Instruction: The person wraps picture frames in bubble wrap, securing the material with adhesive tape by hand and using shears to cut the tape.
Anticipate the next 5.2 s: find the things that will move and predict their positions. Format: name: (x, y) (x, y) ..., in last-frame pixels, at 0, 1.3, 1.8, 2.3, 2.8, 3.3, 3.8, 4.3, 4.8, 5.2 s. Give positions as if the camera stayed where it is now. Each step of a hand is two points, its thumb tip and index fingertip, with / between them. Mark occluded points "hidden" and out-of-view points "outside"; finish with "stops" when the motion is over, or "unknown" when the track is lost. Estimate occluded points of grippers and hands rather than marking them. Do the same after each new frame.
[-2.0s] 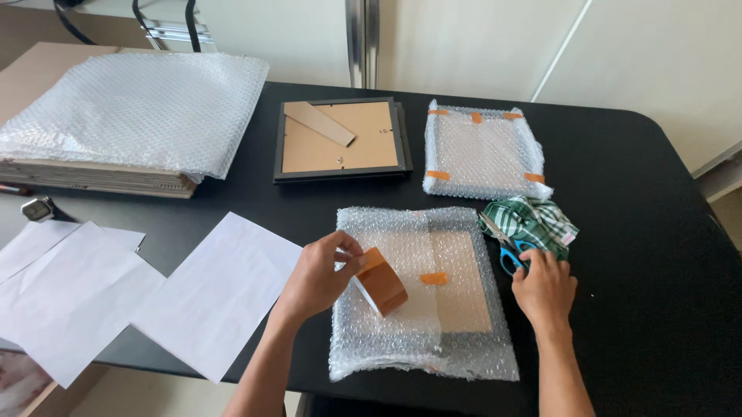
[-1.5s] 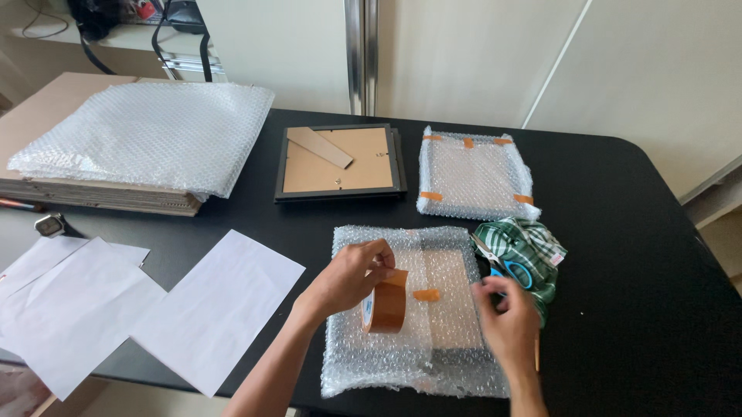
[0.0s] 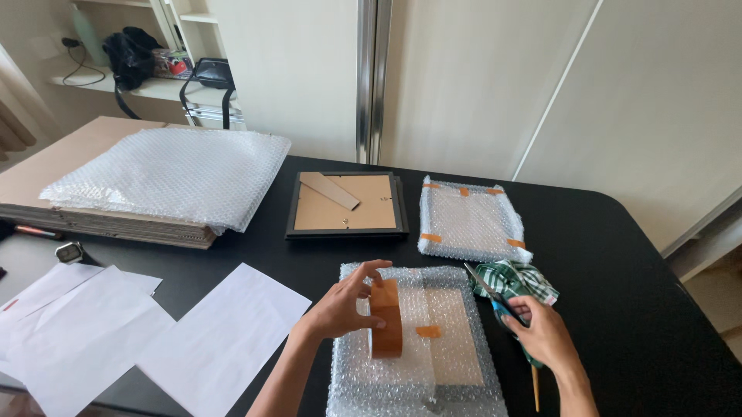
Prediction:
blue-handled scissors: (496, 300) (428, 301) (424, 301) (430, 305) (500, 292) (512, 310) stops
left hand: (384, 326)/(391, 267) (383, 331)/(389, 295) (382, 334)/(386, 296) (382, 336)/(388, 291) (381, 340)/(390, 286) (381, 332)/(394, 289) (381, 332)/(385, 282) (384, 334)/(387, 280) (383, 334)/(381, 276) (385, 337)/(380, 279)
right hand: (504, 319)/(507, 306) (430, 328)/(436, 297) (432, 326)/(439, 302) (433, 335)/(442, 303) (490, 307)/(513, 307) (412, 320)/(412, 300) (380, 304)/(380, 306) (383, 307)/(382, 310) (381, 306)/(379, 302) (394, 340)/(416, 292)

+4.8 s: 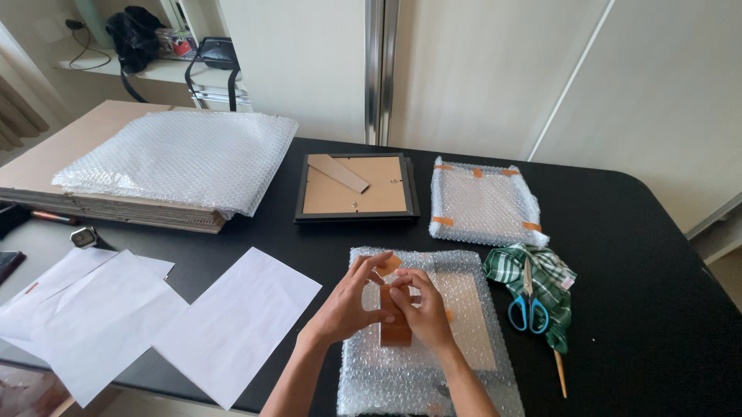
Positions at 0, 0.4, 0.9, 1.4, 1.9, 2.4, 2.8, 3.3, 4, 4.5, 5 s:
roll of brown packing tape: (395, 319) (398, 319) (530, 305) (547, 323) stops
short strip of brown tape: (390, 265) (392, 269) (426, 329) (437, 347) (435, 348) (386, 374) (382, 367) (375, 336) (368, 373) (372, 368) (370, 367)
left hand: (394, 317)/(392, 258) (396, 319)/(392, 261) (422, 332)/(410, 297) (418, 352)/(425, 311) (359, 352)/(377, 330) (344, 399)/(355, 385) (352, 381)/(351, 370) (358, 370)/(350, 371) (352, 367)/(348, 369) (352, 363)/(349, 368) (356, 369)/(349, 366)
right hand: (392, 289)/(391, 284) (405, 322)/(427, 275) (510, 321)/(529, 282) (456, 343)/(457, 323) (434, 360)/(440, 351) outside/(380, 380) (370, 391)/(373, 357) (367, 373)/(372, 339) (362, 376)/(366, 362) stops

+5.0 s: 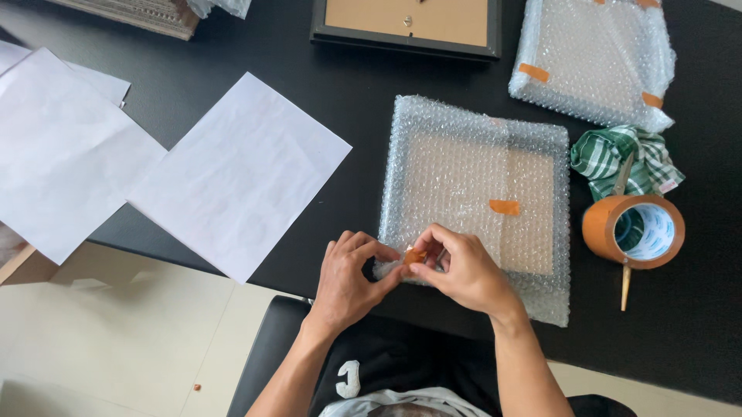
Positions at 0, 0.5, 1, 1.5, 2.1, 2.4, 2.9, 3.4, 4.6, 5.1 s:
roll of brown packing tape: (634, 231) (634, 231) (634, 231) (634, 231) (634, 231) (634, 231) (634, 231) (634, 231) (616, 289) (572, 255)
left hand: (408, 270)/(396, 261) (409, 265)/(394, 255) (406, 265)/(403, 256) (411, 278)/(408, 251) (415, 273)/(412, 250) (417, 276)/(413, 249) (504, 313)/(510, 285) (557, 315)/(556, 299) (675, 269)/(663, 267) (632, 203)/(619, 209)
right hand: (411, 270)/(416, 255) (411, 247)/(415, 247) (408, 243)/(420, 233) (414, 271)/(415, 263) (418, 279)/(418, 260) (427, 290)/(428, 257) (561, 330)/(554, 306) (615, 293)/(632, 278) (683, 324)/(665, 302) (630, 260)/(610, 257)

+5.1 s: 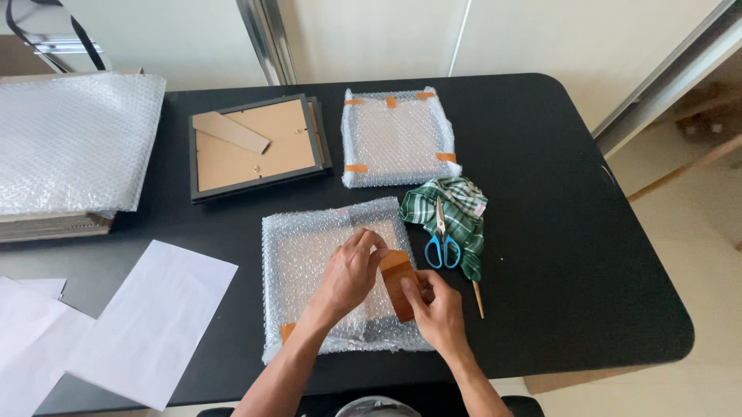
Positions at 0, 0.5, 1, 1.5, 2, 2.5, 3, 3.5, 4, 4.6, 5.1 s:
roll of brown packing tape: (402, 290) (400, 284) (402, 280) (400, 279) (399, 281) (400, 280) (399, 280) (400, 282) (399, 283) (411, 272) (485, 229)
blue-handled scissors: (442, 236) (442, 236) (440, 236) (462, 255) (464, 246) (434, 244) (433, 246) (465, 238) (460, 252) stops
left hand: (381, 247)/(379, 253) (403, 283)/(389, 245) (403, 279)/(385, 234) (398, 281)/(383, 235) (395, 282)/(381, 239) (395, 284)/(382, 240) (395, 282)/(384, 238) (398, 287)/(384, 238) (395, 273)/(379, 238) (404, 264)/(376, 230) (391, 271)/(382, 238)
right hand: (404, 284)/(408, 284) (438, 259)/(437, 257) (440, 257)/(452, 245) (474, 268)/(460, 242) (462, 274)/(448, 236) (439, 272)/(425, 240) (438, 270)/(425, 242) (470, 253)/(476, 239) (395, 278)/(408, 238) (404, 281)/(421, 233) (458, 249)/(466, 203)

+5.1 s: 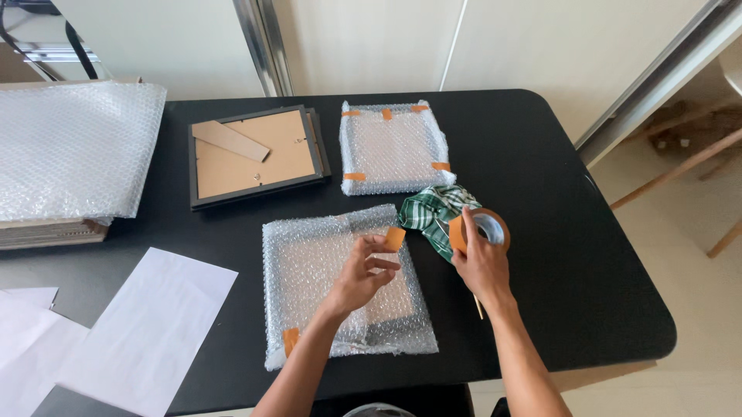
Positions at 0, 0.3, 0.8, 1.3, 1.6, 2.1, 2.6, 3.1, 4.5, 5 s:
short strip of brown tape: (394, 239) (401, 262) (420, 287) (424, 297) (429, 295) (415, 268) (424, 284) (417, 309) (413, 314) (264, 231)
left hand: (393, 274)/(383, 242) (386, 297)/(392, 264) (367, 299)/(369, 261) (404, 351)/(405, 339) (406, 335)/(407, 334) (399, 314)/(400, 309) (407, 327)/(406, 325) (407, 329)/(407, 321) (406, 329)/(409, 317) (358, 332)/(350, 319)
right hand: (456, 253)/(463, 209) (411, 271)/(426, 231) (419, 288)/(424, 286) (426, 357)/(426, 308) (426, 338)/(428, 306) (420, 315)/(417, 278) (424, 296)/(428, 282) (417, 312)/(418, 302) (407, 297)/(414, 278) (413, 298)/(417, 288)

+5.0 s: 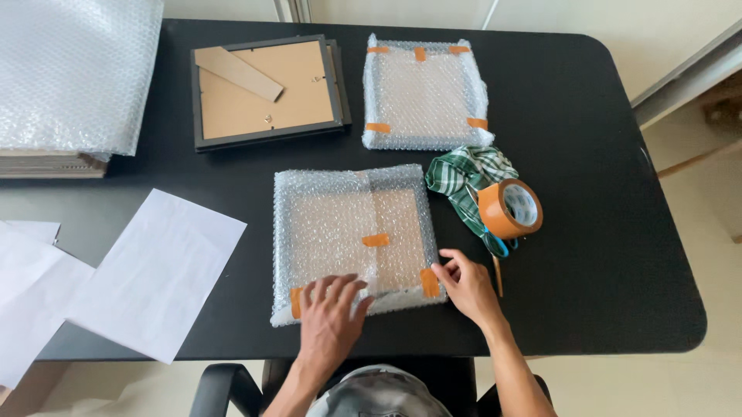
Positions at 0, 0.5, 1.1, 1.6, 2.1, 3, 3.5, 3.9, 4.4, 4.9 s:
bubble-wrapped picture frame: (356, 243) (346, 244) (351, 261) (358, 267) (358, 259) (346, 229) stops
left hand: (374, 300)/(366, 285) (365, 327)/(350, 305) (331, 322)/(320, 313) (292, 272)/(293, 273) (318, 212)/(325, 215) (338, 286)/(339, 278) (349, 294)/(350, 279) (322, 297)/(326, 277) (298, 295)/(301, 296) (267, 302)/(266, 293)
right hand: (434, 268)/(439, 257) (401, 230)/(410, 222) (401, 231)/(415, 228) (401, 293)/(421, 301) (348, 345)/(359, 339) (399, 292)/(391, 277) (386, 299)/(380, 271) (398, 290)/(387, 273) (406, 288)/(393, 282) (404, 287)/(408, 264)

